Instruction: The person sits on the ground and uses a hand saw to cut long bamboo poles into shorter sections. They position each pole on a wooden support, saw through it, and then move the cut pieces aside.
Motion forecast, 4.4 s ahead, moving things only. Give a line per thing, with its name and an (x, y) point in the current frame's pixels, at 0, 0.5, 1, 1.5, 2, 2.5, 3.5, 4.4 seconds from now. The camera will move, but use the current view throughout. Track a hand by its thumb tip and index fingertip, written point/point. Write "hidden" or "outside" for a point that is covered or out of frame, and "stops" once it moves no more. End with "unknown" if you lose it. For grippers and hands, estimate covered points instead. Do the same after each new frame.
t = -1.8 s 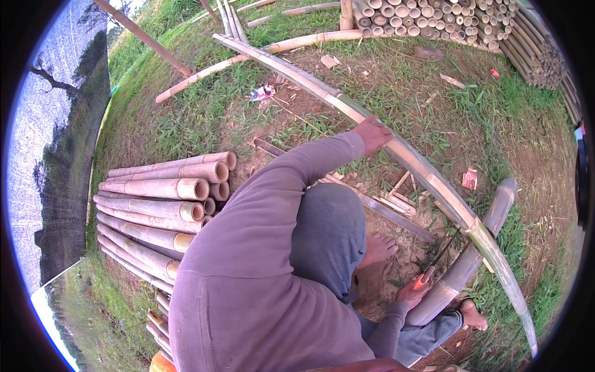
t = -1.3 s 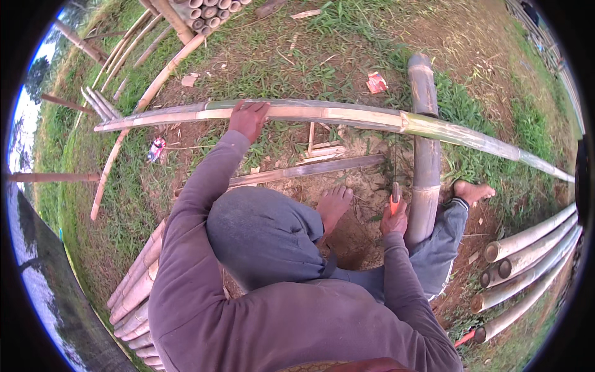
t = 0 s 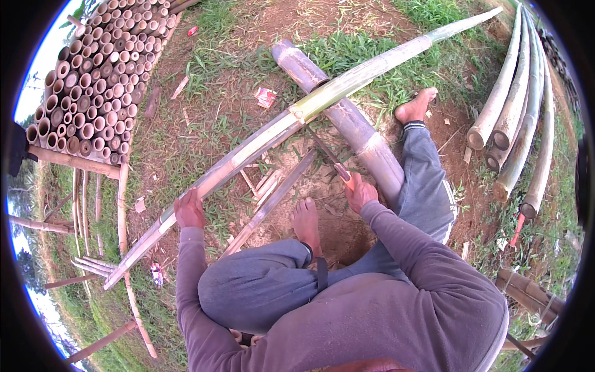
hand saw with orange handle: (330, 156) (330, 156) (329, 160) (317, 162) (327, 170) stops
long green bamboo pole: (311, 105) (310, 108) (308, 108) (315, 108) (368, 104) (366, 109) (298, 148) (334, 88)
thin bamboo measuring strip: (206, 186) (213, 181) (208, 223) (248, 216) stops
left hand: (199, 201)/(194, 188) (199, 201)/(194, 188) (219, 235)/(211, 223) (197, 212)/(183, 189) (260, 200)/(247, 175) (228, 234)/(214, 208) (173, 224)/(157, 225) (216, 152)/(225, 161)
right hand: (346, 188)/(352, 174) (346, 189)/(353, 177) (346, 193)/(351, 176) (330, 183)/(337, 168) (287, 144)/(290, 154) (398, 72)/(395, 81) (361, 202)/(362, 190) (351, 212)/(352, 200)

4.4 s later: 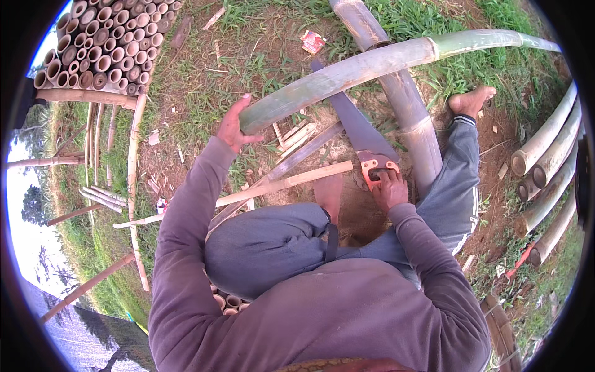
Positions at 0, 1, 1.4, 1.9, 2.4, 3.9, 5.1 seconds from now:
hand saw with orange handle: (363, 135) (374, 156) (394, 176) (351, 113) (345, 113) (359, 149) (321, 75)
long green bamboo pole: (400, 56) (443, 45) (443, 45) (443, 45) (410, 45) (400, 48) (423, 41)
left hand: (246, 94)/(255, 104) (289, 85)/(281, 76) (248, 119)/(247, 115) (281, 96)/(275, 89) (314, 68)/(307, 72) (318, 96)/(307, 75) (314, 92)/(303, 74)
right hand: (376, 187)/(381, 176) (386, 217)/(392, 203) (413, 256)/(420, 250) (367, 167)/(382, 143) (354, 164)/(369, 137) (368, 205)/(377, 180) (325, 117)/(340, 89)

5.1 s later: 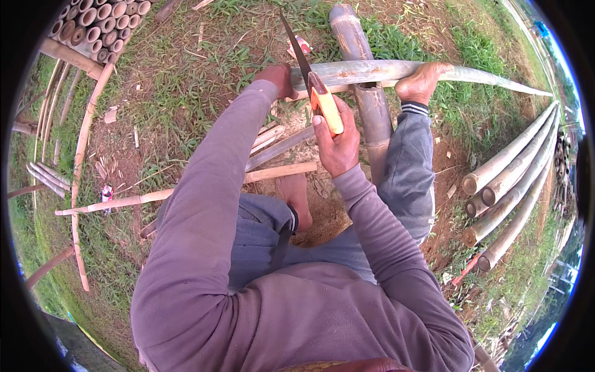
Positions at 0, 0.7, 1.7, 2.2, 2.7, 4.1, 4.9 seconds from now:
hand saw with orange handle: (311, 79) (307, 65) (309, 75) (314, 94) (320, 117) (309, 78) (313, 94)
long green bamboo pole: (409, 70) (394, 69) (392, 69) (389, 68) (388, 70) (392, 69) (387, 71)
left hand: (292, 96)/(284, 76) (296, 92)/(288, 79) (297, 95)/(287, 76) (295, 96)/(286, 79) (295, 96)/(286, 81) (296, 97)/(290, 82) (296, 100)/(291, 88)
right hand: (315, 119)/(334, 96) (316, 92)/(324, 76) (320, 108)/(328, 91) (327, 128)/(335, 112) (336, 167)/(346, 146) (323, 116)/(334, 108) (332, 114)/(339, 111)

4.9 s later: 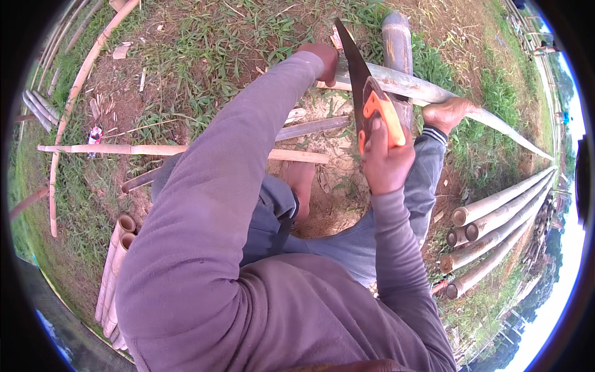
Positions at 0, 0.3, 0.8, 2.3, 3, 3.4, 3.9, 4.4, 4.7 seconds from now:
hand saw with orange handle: (364, 88) (365, 74) (365, 87) (369, 145) (365, 72) (364, 131) (364, 136) (364, 134) (363, 65)
right hand: (378, 115)/(382, 113) (379, 109)/(383, 108) (372, 132)/(376, 130) (370, 201)/(374, 195) (366, 113)/(371, 114) (366, 171)/(369, 169) (364, 186)/(369, 183) (366, 182)/(371, 180) (361, 101)/(367, 101)

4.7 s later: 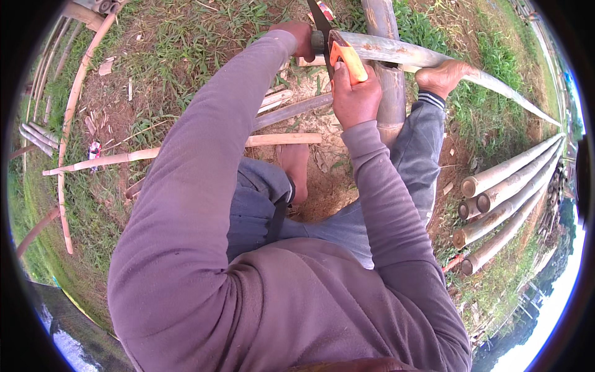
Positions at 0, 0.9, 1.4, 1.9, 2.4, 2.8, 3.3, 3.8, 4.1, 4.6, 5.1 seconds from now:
hand saw with orange handle: (332, 39) (334, 75) (340, 98) (341, 112) (337, 107) (333, 92) (331, 85) (328, 84) (326, 41) (327, 46) (329, 56)
right hand: (336, 76)/(344, 76) (342, 110)/(349, 109) (351, 145)/(357, 141) (346, 166)/(355, 161) (341, 158)/(350, 154) (342, 146)/(350, 141) (340, 135)/(349, 132) (339, 138)/(349, 133) (329, 81)/(339, 81) (329, 92)/(338, 94) (328, 101)/(339, 98)

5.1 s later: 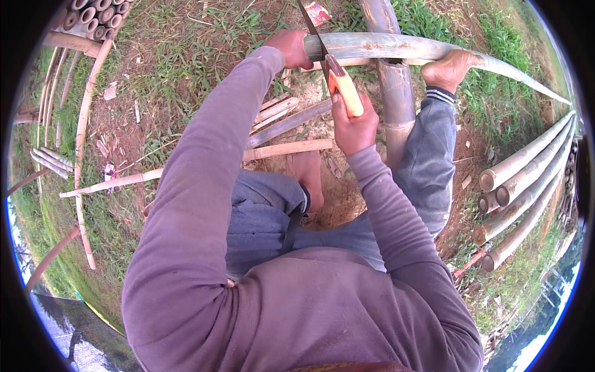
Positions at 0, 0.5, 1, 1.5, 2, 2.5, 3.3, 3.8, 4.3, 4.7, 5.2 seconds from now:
hand saw with orange handle: (327, 58) (326, 63) (322, 62) (319, 58) (330, 119) stops
long green bamboo pole: (423, 48) (420, 48) (419, 47) (421, 48) (444, 48) (444, 48) (444, 48) (444, 48) (472, 57) (436, 33) (285, 52)
short bamboo ring offcut: hidden hidden hidden (304, 49) (353, 81) (345, 140) hidden hidden hidden hidden hidden
left hand: (307, 67)/(301, 45) (307, 69)/(301, 43) (305, 70)/(299, 47) (300, 69)/(293, 44) (357, 107)/(348, 59) (271, 107)/(278, 72) (169, 101)/(168, 86) (243, 72)/(249, 46) (350, 64)/(349, 34) (221, 74)/(229, 29) (116, 171)/(101, 170)
right hand: (332, 105)/(342, 101) (334, 109)/(343, 107) (327, 109)/(339, 107) (323, 107)/(334, 106) (348, 126)/(361, 112) (337, 150)/(354, 137) (514, 300)/(514, 294) (405, 191)/(420, 183) (405, 189)/(416, 184) (438, 137)/(436, 134) (424, 38)/(396, 29)

